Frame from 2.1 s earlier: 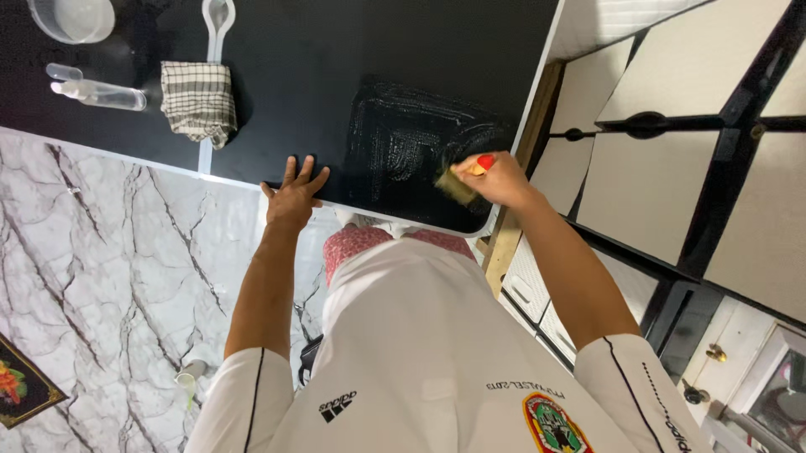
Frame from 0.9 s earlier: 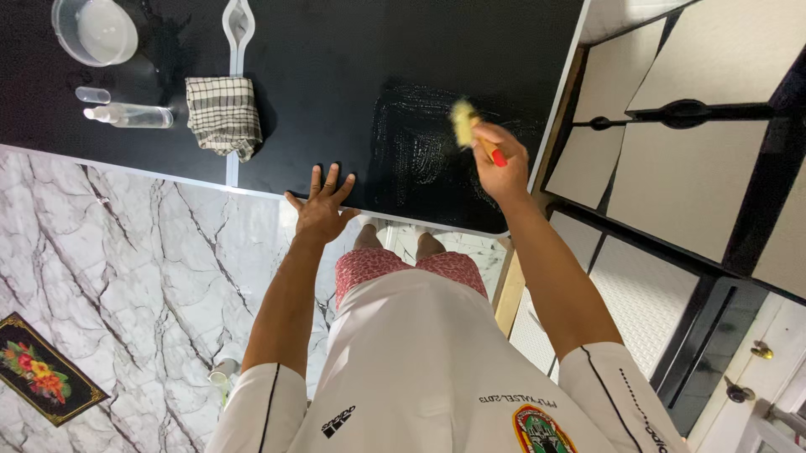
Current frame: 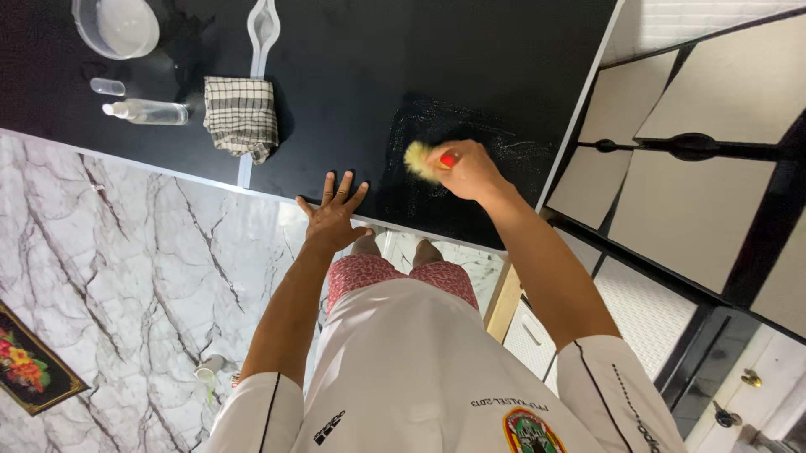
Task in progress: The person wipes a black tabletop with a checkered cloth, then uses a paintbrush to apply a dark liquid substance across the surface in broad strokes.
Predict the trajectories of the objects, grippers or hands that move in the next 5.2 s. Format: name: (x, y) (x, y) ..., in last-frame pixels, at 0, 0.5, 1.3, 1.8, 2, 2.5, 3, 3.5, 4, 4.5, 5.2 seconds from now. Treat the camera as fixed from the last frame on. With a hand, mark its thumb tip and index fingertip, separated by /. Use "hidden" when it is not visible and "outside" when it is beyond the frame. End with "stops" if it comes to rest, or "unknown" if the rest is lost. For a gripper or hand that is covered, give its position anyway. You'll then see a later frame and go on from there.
paintbrush with red-tipped handle: (431, 160) (420, 169) (424, 187) (438, 199) (494, 178) (523, 177) (518, 154) (508, 141) (471, 134) (519, 166) (510, 214)
right hand: (434, 156)/(432, 155) (426, 171)/(423, 168) (421, 188)/(418, 183) (438, 202)/(437, 196) (487, 181)/(486, 178) (513, 184)/(517, 179) (503, 162)/(510, 163) (496, 151)/(503, 142) (466, 136)/(468, 136) (507, 169)/(512, 171) (507, 218)/(507, 213)

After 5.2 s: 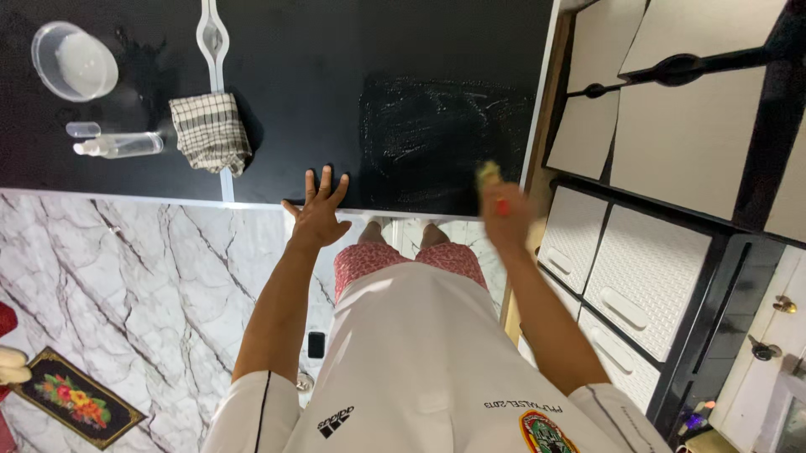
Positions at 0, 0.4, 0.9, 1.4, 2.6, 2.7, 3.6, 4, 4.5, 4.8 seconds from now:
paintbrush with red-tipped handle: (494, 186) (447, 207) (424, 204) (470, 181) (486, 119) (429, 123) (393, 103) (500, 96) (406, 122) (498, 126)
right hand: (491, 190)/(490, 186) (447, 213)/(445, 207) (426, 214)/(425, 206) (462, 182)/(462, 174) (477, 118)/(484, 110) (421, 132)/(421, 119) (391, 108)/(392, 101) (491, 105)/(490, 100) (407, 117)/(408, 113) (485, 135)/(483, 129)

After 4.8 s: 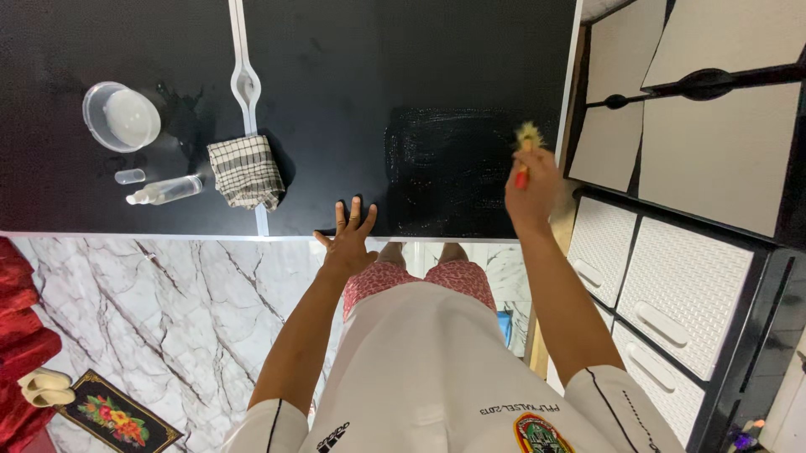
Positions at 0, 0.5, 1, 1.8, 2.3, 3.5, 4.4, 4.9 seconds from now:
paintbrush with red-tipped handle: (525, 154) (429, 218) (493, 205) (512, 203) (544, 172) (461, 168) (413, 237) (409, 233)
left hand: (374, 259)/(375, 209) (374, 257)/(375, 208) (377, 254)/(377, 205) (382, 257)/(379, 208) (384, 254)/(386, 207) (382, 243)/(388, 212) stops
right hand: (512, 162)/(510, 157) (433, 221)/(427, 215) (480, 221)/(476, 214) (512, 220)/(507, 215) (539, 188)/(537, 183) (462, 177)/(461, 173) (414, 236)/(408, 242) (416, 237)/(408, 238)

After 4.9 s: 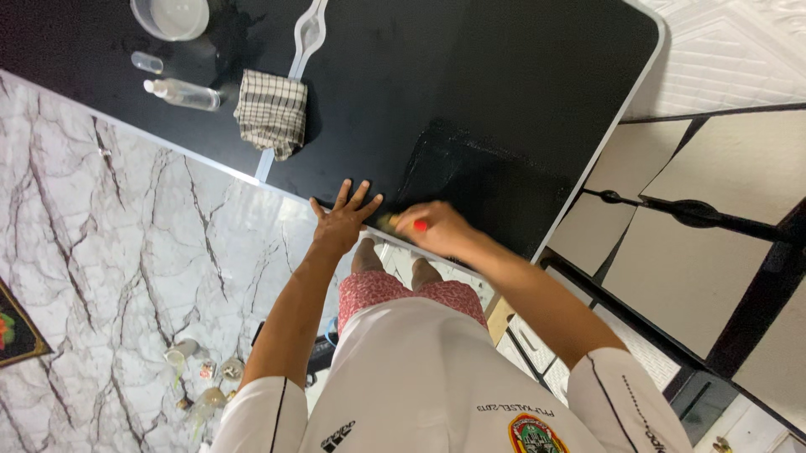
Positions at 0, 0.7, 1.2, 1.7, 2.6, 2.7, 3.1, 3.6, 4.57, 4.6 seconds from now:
paintbrush with red-tipped handle: (402, 224) (463, 180) (484, 202) (472, 217) (477, 216) (473, 218) (492, 208) (535, 192) (492, 190) (488, 200)
right hand: (407, 230)/(400, 228) (467, 185)/(463, 181) (486, 209)/(484, 201) (475, 224)/(476, 214) (475, 221)/(472, 216) (472, 224)/(468, 220) (482, 209)/(485, 205) (531, 192)/(531, 192) (487, 195)/(487, 196) (486, 197)/(486, 199)

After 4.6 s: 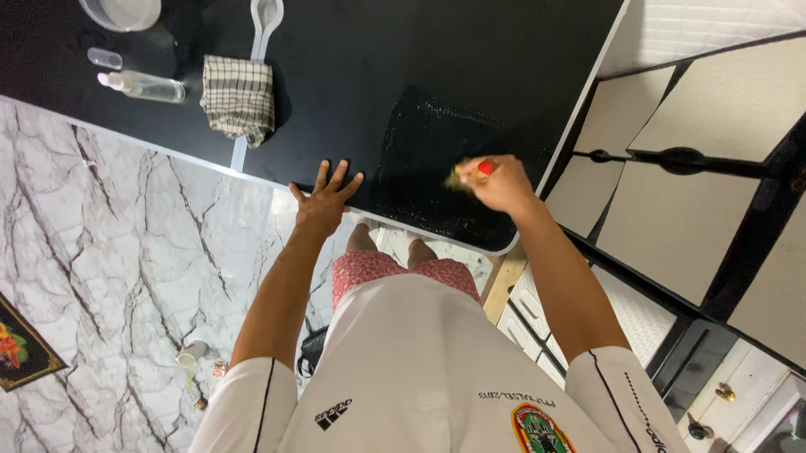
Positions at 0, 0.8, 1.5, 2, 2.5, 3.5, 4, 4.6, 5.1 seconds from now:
paintbrush with red-tipped handle: (469, 174) (479, 164) (457, 173) (474, 155) (494, 178) (505, 170) (460, 156) (442, 121) (418, 167)
right hand: (466, 170)/(466, 173) (474, 170)/(474, 164) (458, 163)/(457, 163) (465, 170)/(462, 170) (488, 184)/(488, 179) (496, 185)/(493, 177) (451, 165)/(450, 162) (432, 138)/(427, 135) (416, 178)/(415, 170)

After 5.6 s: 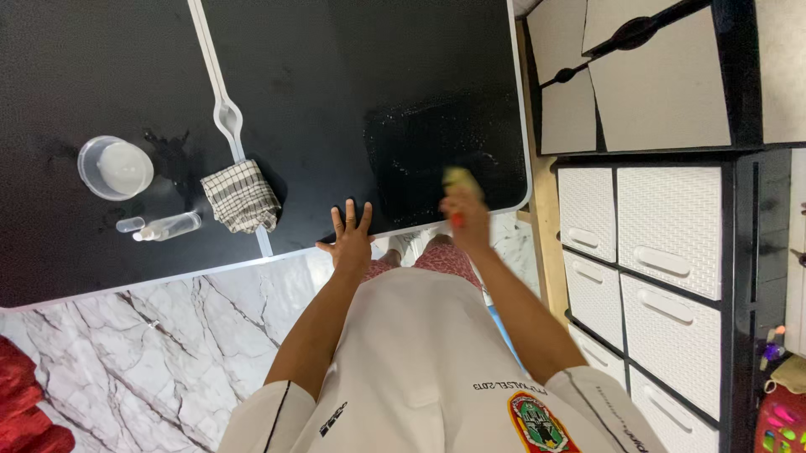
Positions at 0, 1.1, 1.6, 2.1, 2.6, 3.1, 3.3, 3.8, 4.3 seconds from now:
paintbrush with red-tipped handle: (460, 195) (494, 189) (515, 155) (467, 163) (427, 163) (407, 159) (413, 145) (387, 134) (488, 97)
right hand: (448, 205)/(445, 200) (483, 199)/(484, 191) (502, 165)/(502, 163) (458, 174)/(458, 168) (424, 177)/(424, 170) (401, 177)/(400, 172) (411, 148)/(411, 142) (384, 147)/(386, 142) (479, 115)/(480, 104)

